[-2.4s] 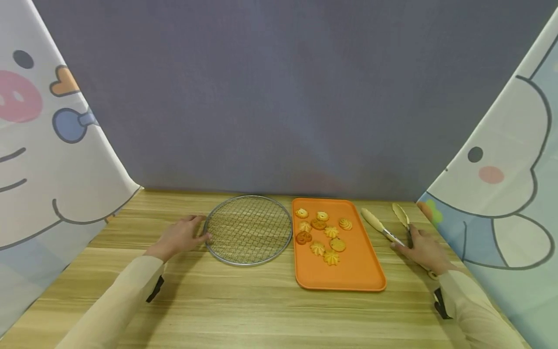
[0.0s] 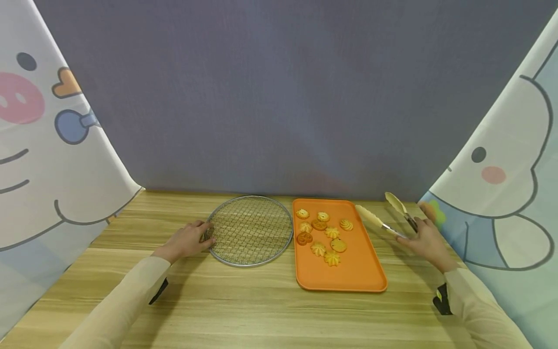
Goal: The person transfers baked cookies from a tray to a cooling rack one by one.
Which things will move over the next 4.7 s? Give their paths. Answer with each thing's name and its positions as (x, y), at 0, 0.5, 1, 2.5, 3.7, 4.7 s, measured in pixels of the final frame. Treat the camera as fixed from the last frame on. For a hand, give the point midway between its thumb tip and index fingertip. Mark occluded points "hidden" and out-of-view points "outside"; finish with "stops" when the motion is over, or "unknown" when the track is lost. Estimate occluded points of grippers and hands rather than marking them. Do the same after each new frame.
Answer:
metal tongs with cream tips: (399, 226) (396, 222) (389, 225) (378, 232) (378, 229) (347, 222)
round ridged golden cookie: (347, 225) (347, 225) (347, 225) (347, 225) (347, 220) (317, 216)
right hand: (411, 234) (407, 230) (401, 233) (390, 239) (390, 235) (356, 228)

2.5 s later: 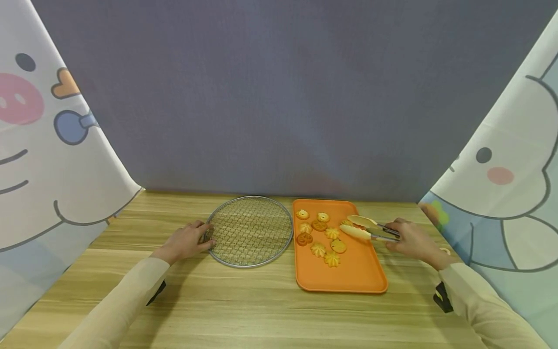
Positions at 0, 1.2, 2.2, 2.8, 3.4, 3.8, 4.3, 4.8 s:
metal tongs with cream tips: (378, 233) (378, 229) (347, 223) (319, 220) (295, 217) (281, 215) (269, 211) (267, 212)
round ridged golden cookie: (347, 224) (347, 221) (317, 216) (290, 215) (267, 214) (254, 213) (244, 208) (241, 208)
right hand: (390, 239) (390, 235) (357, 229) (326, 226) (300, 221) (285, 218) (272, 215) (269, 217)

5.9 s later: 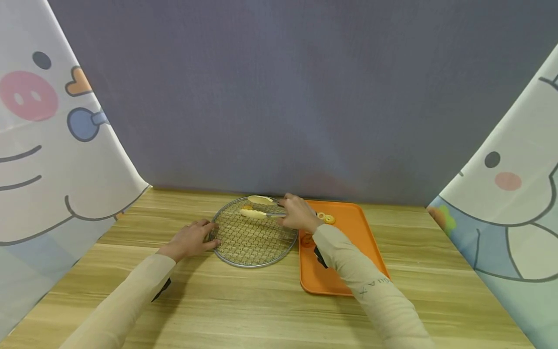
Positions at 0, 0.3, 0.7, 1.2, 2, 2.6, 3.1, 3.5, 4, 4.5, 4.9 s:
metal tongs with cream tips: (274, 209) (279, 211) (294, 213) (314, 217) (340, 226) stops
right hand: (275, 214) (281, 215) (297, 216) (318, 221) (346, 231) stops

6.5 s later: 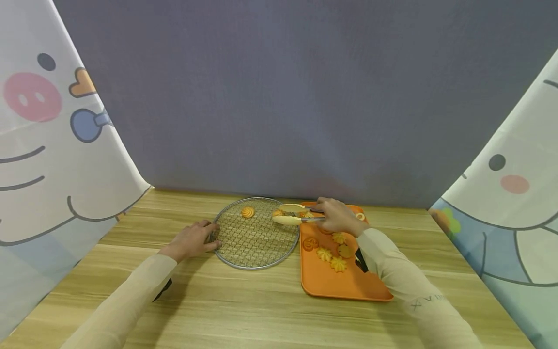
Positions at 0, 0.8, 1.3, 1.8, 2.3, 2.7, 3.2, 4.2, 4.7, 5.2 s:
metal tongs with cream tips: (308, 215) (295, 211) (294, 211) (298, 210) (310, 215) (324, 222) (339, 232) (344, 242) stops
right hand: (312, 219) (298, 214) (297, 214) (300, 214) (314, 218) (330, 226) (346, 236) (354, 247) stops

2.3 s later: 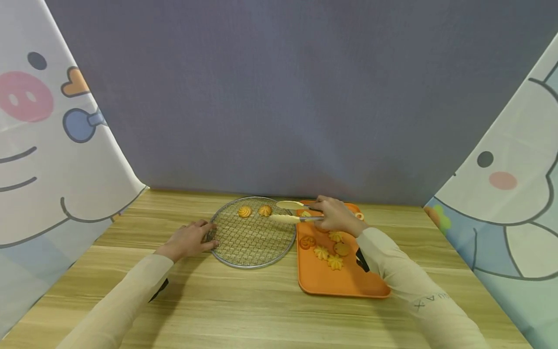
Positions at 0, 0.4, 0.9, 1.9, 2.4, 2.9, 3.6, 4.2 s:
metal tongs with cream tips: (307, 213) (321, 221) (336, 230) (341, 241) (341, 242) (341, 241) (339, 236) (326, 225)
brown pretzel-shaped cookie: (307, 242) (307, 242) (307, 242) (307, 242) (306, 242) (306, 240) (305, 234) (292, 223)
right hand: (311, 217) (327, 225) (343, 234) (351, 245) (350, 246) (350, 245) (348, 239) (332, 229)

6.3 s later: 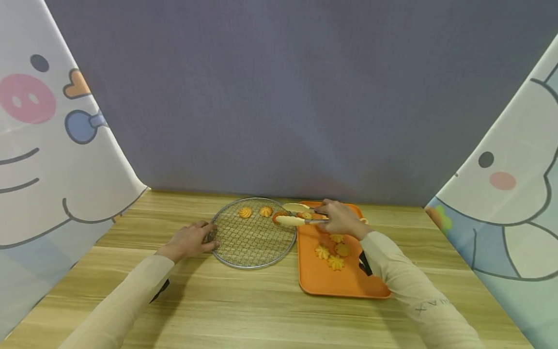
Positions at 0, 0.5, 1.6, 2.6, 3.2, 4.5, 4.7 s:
metal tongs with cream tips: (312, 216) (323, 216) (336, 219) (335, 220) (332, 215) (278, 224) (274, 224)
pale swirl cookie: (306, 216) (306, 216) (306, 216) (306, 215) (303, 208) (249, 223) (245, 223)
right hand: (317, 220) (328, 221) (342, 225) (340, 224) (339, 218) (281, 226) (276, 226)

